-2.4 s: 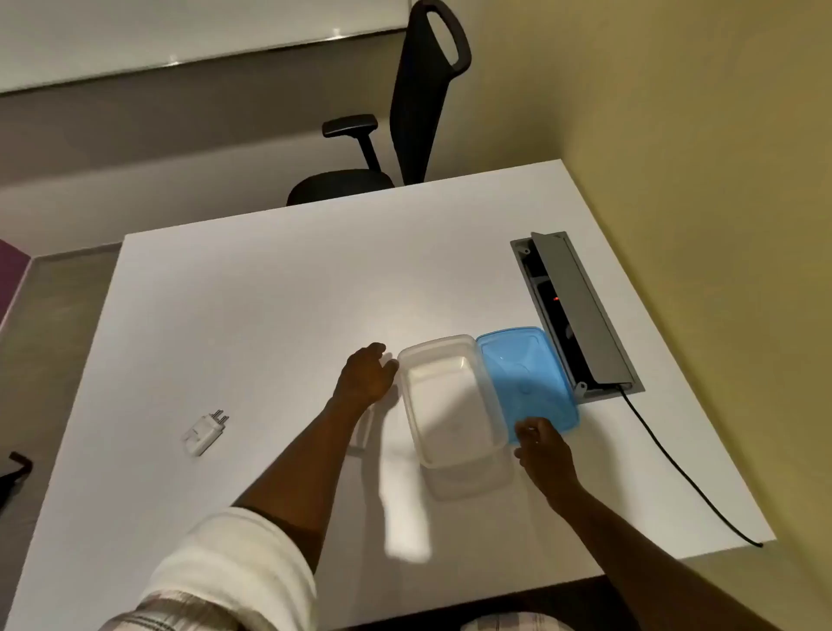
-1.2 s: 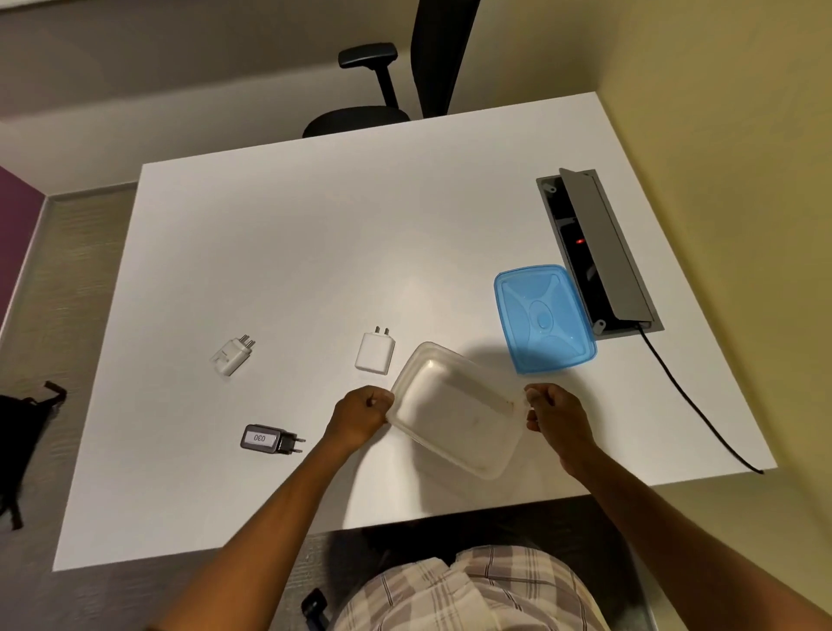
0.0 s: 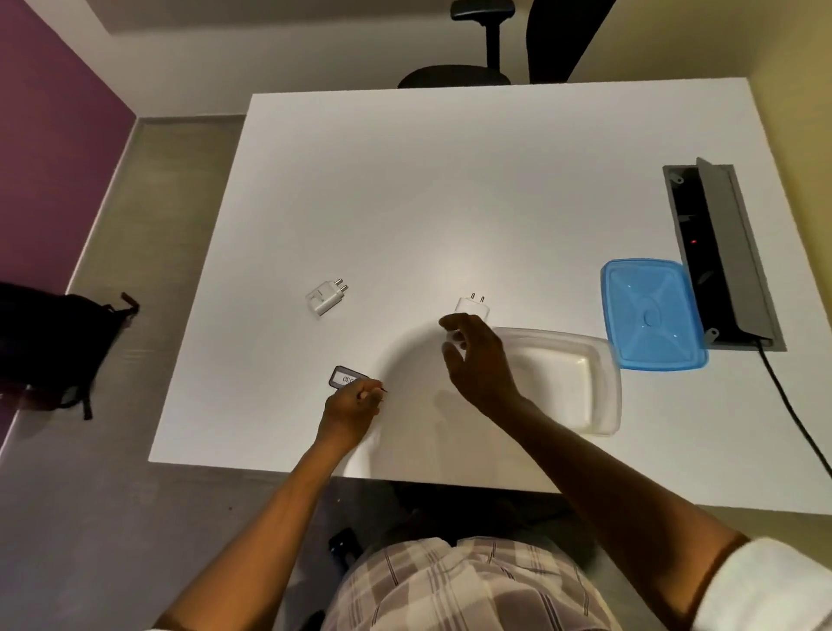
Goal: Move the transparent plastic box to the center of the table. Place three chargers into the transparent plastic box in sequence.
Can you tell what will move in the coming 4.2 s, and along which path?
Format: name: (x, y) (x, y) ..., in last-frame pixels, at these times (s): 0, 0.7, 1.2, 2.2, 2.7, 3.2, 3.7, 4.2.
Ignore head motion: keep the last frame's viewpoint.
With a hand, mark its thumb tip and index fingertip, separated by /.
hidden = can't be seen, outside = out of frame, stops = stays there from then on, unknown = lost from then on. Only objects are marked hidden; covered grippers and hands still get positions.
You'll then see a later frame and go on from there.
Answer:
black charger with white label: (348, 380) (349, 378) (361, 369) (507, 370) (498, 373) (494, 380) stops
square white charger: (472, 311) (472, 311) (472, 311) (472, 311) (472, 311) (472, 311) (459, 317) (454, 303)
left hand: (377, 390)/(384, 398) (331, 385)/(335, 377) (345, 397)/(350, 371) (389, 394)/(365, 361) stops
right hand: (448, 344)/(444, 326) (366, 382)/(390, 365) (359, 394)/(371, 354) (498, 394)/(514, 347) (491, 393)/(503, 359) (491, 342)/(499, 313) (458, 338)/(467, 297) (461, 322)/(465, 285)

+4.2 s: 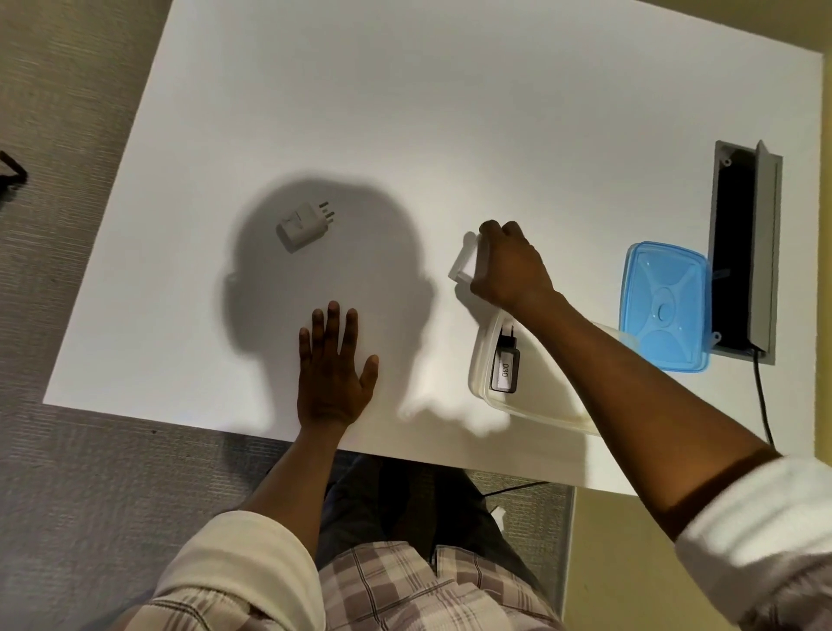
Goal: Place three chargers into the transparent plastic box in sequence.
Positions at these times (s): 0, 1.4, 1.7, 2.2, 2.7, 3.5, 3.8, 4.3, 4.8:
square white charger: (468, 261) (526, 362) (525, 367) hidden hidden hidden (531, 368) stops
narrow white charger: (303, 226) (303, 226) (303, 226) (303, 226) (303, 226) (325, 234) (364, 276) (493, 313) (571, 372)
left hand: (371, 356)/(347, 313) (370, 356)/(346, 313) (369, 356)/(346, 313) (331, 352)/(313, 309) (297, 341)/(271, 299) (299, 340)/(273, 298) (302, 340)/(275, 299) (401, 346)/(376, 301) (421, 347)/(398, 302)
right hand: (476, 288)/(487, 243) (540, 396)/(537, 337) (543, 394)/(544, 343) (476, 334)/(468, 298) (308, 252)/(335, 222) (331, 271)/(312, 241) (358, 315)/(344, 278) (482, 352)/(489, 300) (563, 397)/(565, 353)

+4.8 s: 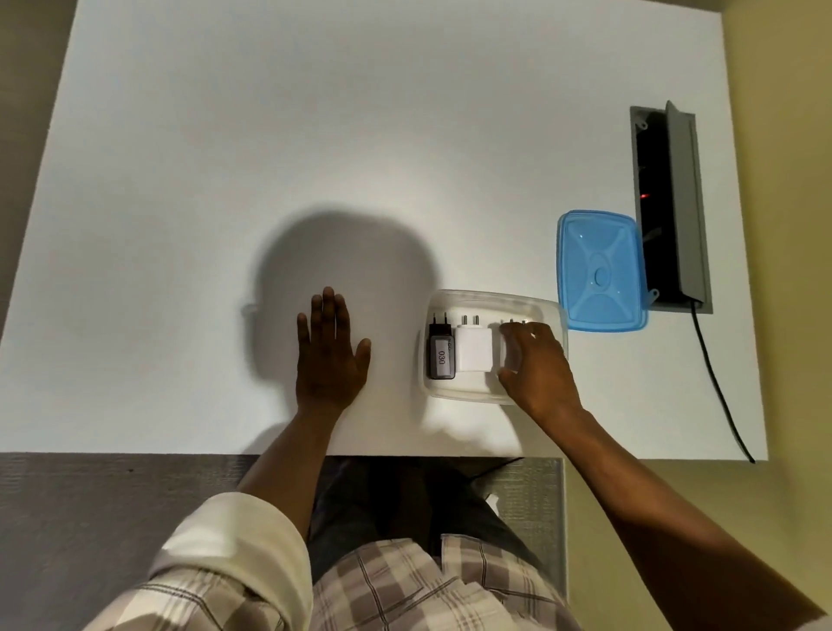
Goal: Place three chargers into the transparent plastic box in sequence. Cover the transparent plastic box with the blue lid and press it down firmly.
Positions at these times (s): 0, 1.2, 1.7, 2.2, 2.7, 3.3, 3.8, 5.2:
blue plastic lid: (601, 272) (601, 272) (601, 272) (600, 277) (593, 271) (605, 200) (544, 283) (488, 346)
left hand: (363, 342)/(334, 300) (382, 301)/(369, 263) (521, 229)/(512, 218) (593, 230)/(575, 204) (593, 216)/(565, 217) (563, 116)/(539, 170) (479, 212)/(466, 249) (453, 352)/(428, 299)
right hand: (505, 370)/(503, 328) (544, 331)/(553, 307) (649, 333)/(656, 318) (643, 345)/(641, 345) (648, 312)/(645, 311) (695, 248)/(678, 244) (627, 336)/(642, 311) (561, 384)/(569, 360)

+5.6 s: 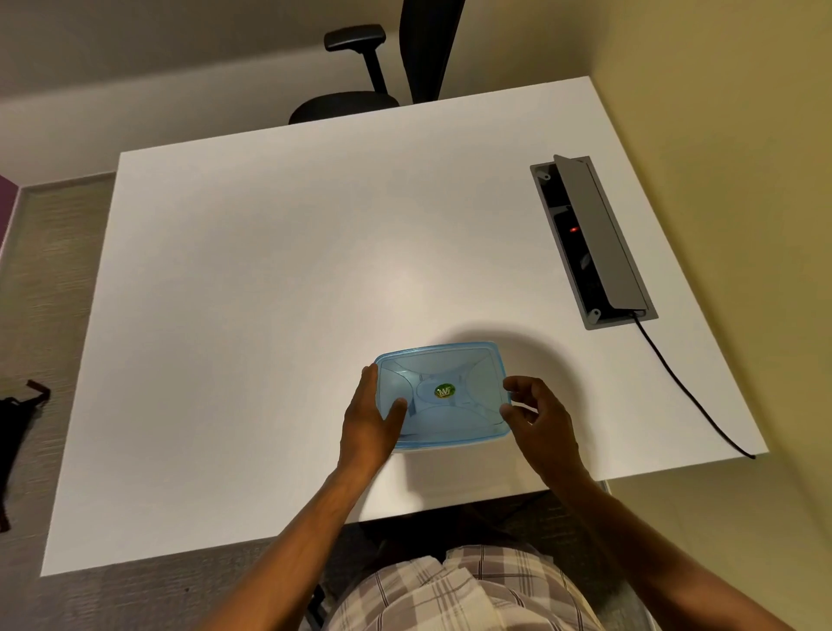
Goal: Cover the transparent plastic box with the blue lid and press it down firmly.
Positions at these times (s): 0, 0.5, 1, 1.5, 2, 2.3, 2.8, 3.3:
transparent plastic box: (442, 402) (442, 402) (442, 402) (442, 402) (442, 402) (446, 405) (446, 406) (437, 372)
blue plastic lid: (443, 393) (445, 398) (448, 400) (447, 398) (445, 399) (445, 399) (444, 398) (435, 369)
left hand: (398, 401)/(389, 367) (413, 411)/(375, 371) (430, 405)/(395, 365) (432, 406)/(395, 364) (429, 412)/(404, 368) (437, 410)/(411, 363) (441, 409)/(413, 366) (432, 379)/(403, 338)
right hand: (503, 407)/(506, 385) (500, 402)/(504, 386) (480, 392)/(492, 354) (477, 391)/(494, 349) (468, 398)/(482, 356) (455, 400)/(475, 357) (452, 398)/(473, 354) (441, 367)/(460, 322)

